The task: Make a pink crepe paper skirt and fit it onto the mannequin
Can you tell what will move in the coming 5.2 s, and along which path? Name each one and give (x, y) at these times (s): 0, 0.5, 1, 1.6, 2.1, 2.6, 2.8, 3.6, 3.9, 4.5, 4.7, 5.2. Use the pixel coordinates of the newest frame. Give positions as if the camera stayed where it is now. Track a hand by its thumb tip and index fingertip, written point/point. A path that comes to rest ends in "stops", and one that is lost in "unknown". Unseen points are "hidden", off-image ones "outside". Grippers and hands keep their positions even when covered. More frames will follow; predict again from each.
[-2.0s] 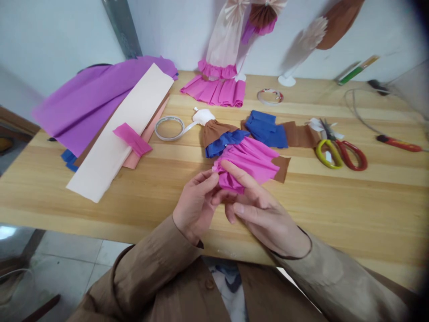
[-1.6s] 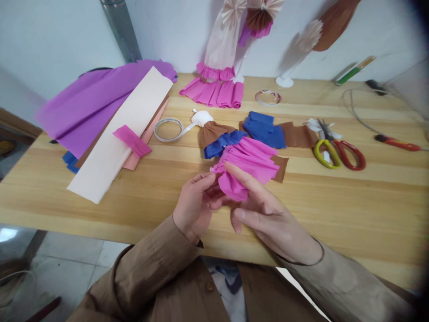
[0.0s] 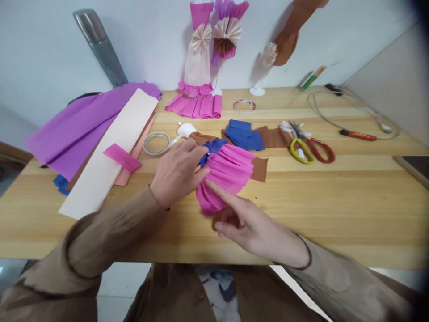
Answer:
pink pleated crepe paper skirt: (225, 175) (223, 175) (223, 174) (217, 181) (216, 178) (220, 174) (220, 173) (217, 172) (218, 171) (217, 176) stops
small mannequin with brown and blue ruffles: (200, 141) (191, 130) (192, 128) (210, 143) (211, 141) (211, 140) (212, 140) (204, 136) (205, 136) (206, 144) stops
left hand: (205, 166)/(205, 157) (206, 146)/(209, 148) (205, 143)/(206, 148) (204, 140)/(206, 144) (202, 140)/(204, 143) (202, 142)/(204, 145) (204, 143)/(206, 146) (203, 146)/(204, 153) (202, 146)/(204, 152) (199, 139)/(201, 143) stops
right hand: (216, 223)/(202, 180) (225, 223)/(202, 188) (250, 165)/(247, 170) (227, 157)/(234, 163) (220, 151)/(228, 158) (223, 144)/(232, 154) (221, 145)/(229, 156) (219, 148)/(224, 157) (219, 145)/(224, 155) (221, 156)/(228, 165) (223, 159)/(227, 163) (217, 154)/(230, 163)

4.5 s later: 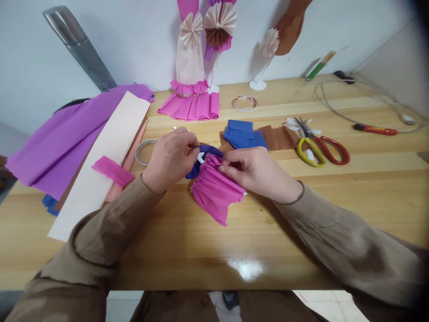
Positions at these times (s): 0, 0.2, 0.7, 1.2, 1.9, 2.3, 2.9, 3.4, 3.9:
pink pleated crepe paper skirt: (216, 188) (218, 189) (216, 189) (215, 186) (215, 195) (213, 195) (211, 192) (211, 197) (208, 197)
left hand: (193, 148)/(196, 153) (193, 148)/(196, 153) (194, 149)/(197, 153) (196, 153)/(198, 159) (192, 150)/(197, 154) (194, 152)/(197, 157) (192, 154)/(196, 158) (189, 148)/(196, 150) (201, 156)/(200, 158)
right hand: (219, 166)/(228, 175) (223, 168)/(226, 171) (215, 166)/(230, 174) (214, 157)/(222, 165) (224, 174)/(229, 181) (217, 172)/(224, 180) (214, 163)/(221, 172) (215, 172)/(219, 182) (213, 167)/(219, 179)

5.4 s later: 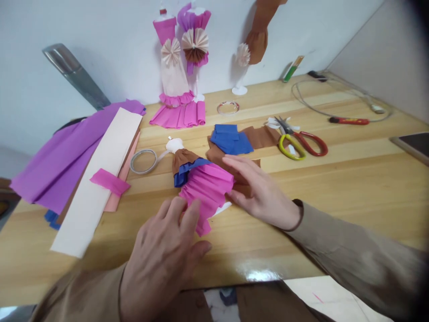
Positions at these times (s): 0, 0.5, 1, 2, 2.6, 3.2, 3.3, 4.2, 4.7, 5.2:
pink pleated crepe paper skirt: (206, 190) (206, 191) (211, 192) (214, 189) (211, 200) (218, 200) (219, 199) (212, 192) stops
small mannequin with brown and blue ruffles: (185, 163) (185, 163) (185, 163) (185, 163) (186, 167) (185, 168) (185, 168) (184, 168) (194, 165) (193, 163)
left hand: (191, 234)/(200, 212) (200, 218)/(201, 229) (217, 220)/(219, 231) (195, 213)/(207, 197) (179, 201)/(187, 196) (177, 201)/(182, 201) (176, 200)/(181, 202) (176, 190)/(177, 194) (188, 174)/(188, 179) (185, 169)/(188, 175)
right hand: (227, 189)/(221, 160) (219, 182)/(205, 176) (211, 188)/(203, 179) (215, 212)/(201, 193) (222, 205)/(214, 208) (225, 196)/(220, 197) (226, 195)/(222, 194) (224, 206)/(214, 206) (217, 214)/(213, 206) (244, 209)/(235, 207)

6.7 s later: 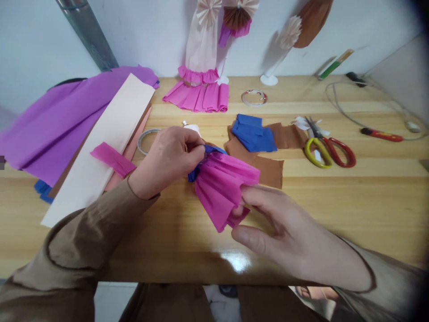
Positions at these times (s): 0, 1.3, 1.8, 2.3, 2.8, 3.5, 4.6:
pink pleated crepe paper skirt: (225, 185) (221, 187) (221, 184) (222, 183) (223, 185) (226, 187) (215, 184)
small mannequin with brown and blue ruffles: (207, 148) (207, 148) (208, 147) (204, 145) (203, 145) (201, 146) (197, 143)
left hand: (199, 149)/(204, 157) (195, 148)/(201, 156) (201, 150)/(205, 157) (196, 157)/(194, 157) (196, 156)/(190, 160) (182, 159)/(183, 162) (181, 147)/(181, 152)
right hand: (228, 220)/(241, 226) (218, 227)/(200, 182) (212, 218)/(196, 174) (212, 222)/(194, 183) (217, 217)/(201, 185) (228, 197)/(210, 164) (211, 199)/(196, 172)

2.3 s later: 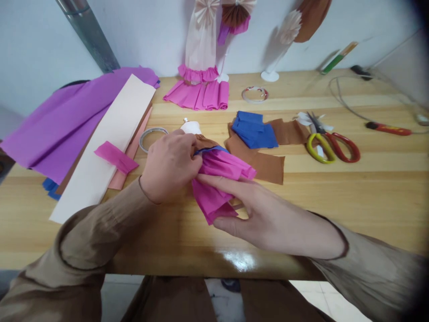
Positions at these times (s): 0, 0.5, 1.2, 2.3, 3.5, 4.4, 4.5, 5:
left hand: (196, 154)/(194, 154) (196, 153)/(190, 157) (182, 156)/(183, 159) (181, 144)/(181, 150) (183, 149)/(182, 157) stops
right hand: (211, 216)/(194, 178) (216, 211)/(201, 180) (225, 191)/(209, 159) (211, 194)/(196, 168) (245, 187)/(229, 168) (247, 197)/(231, 198) (246, 192)/(230, 194) (246, 197)/(223, 194)

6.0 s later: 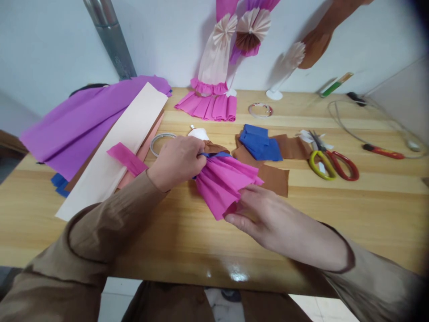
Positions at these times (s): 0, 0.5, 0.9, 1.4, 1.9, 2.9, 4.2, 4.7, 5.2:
small mannequin with brown and blue ruffles: (210, 148) (210, 149) (213, 150) (208, 148) (210, 149) (214, 151) (213, 148) (216, 150) (218, 148)
left hand: (198, 157)/(196, 166) (199, 156)/(196, 165) (199, 156)/(200, 164) (197, 152)/(198, 160) (196, 154)/(197, 162) (199, 154)/(201, 163) (201, 156)/(200, 164) (209, 158)/(209, 155) (207, 147)/(211, 149)
right hand: (225, 208)/(231, 212) (261, 200)/(256, 197) (228, 174)/(211, 168) (224, 171)/(215, 174) (231, 181)/(215, 173) (229, 180)/(218, 165) (221, 171)/(209, 156) (230, 171)/(217, 155) (227, 172)/(216, 160)

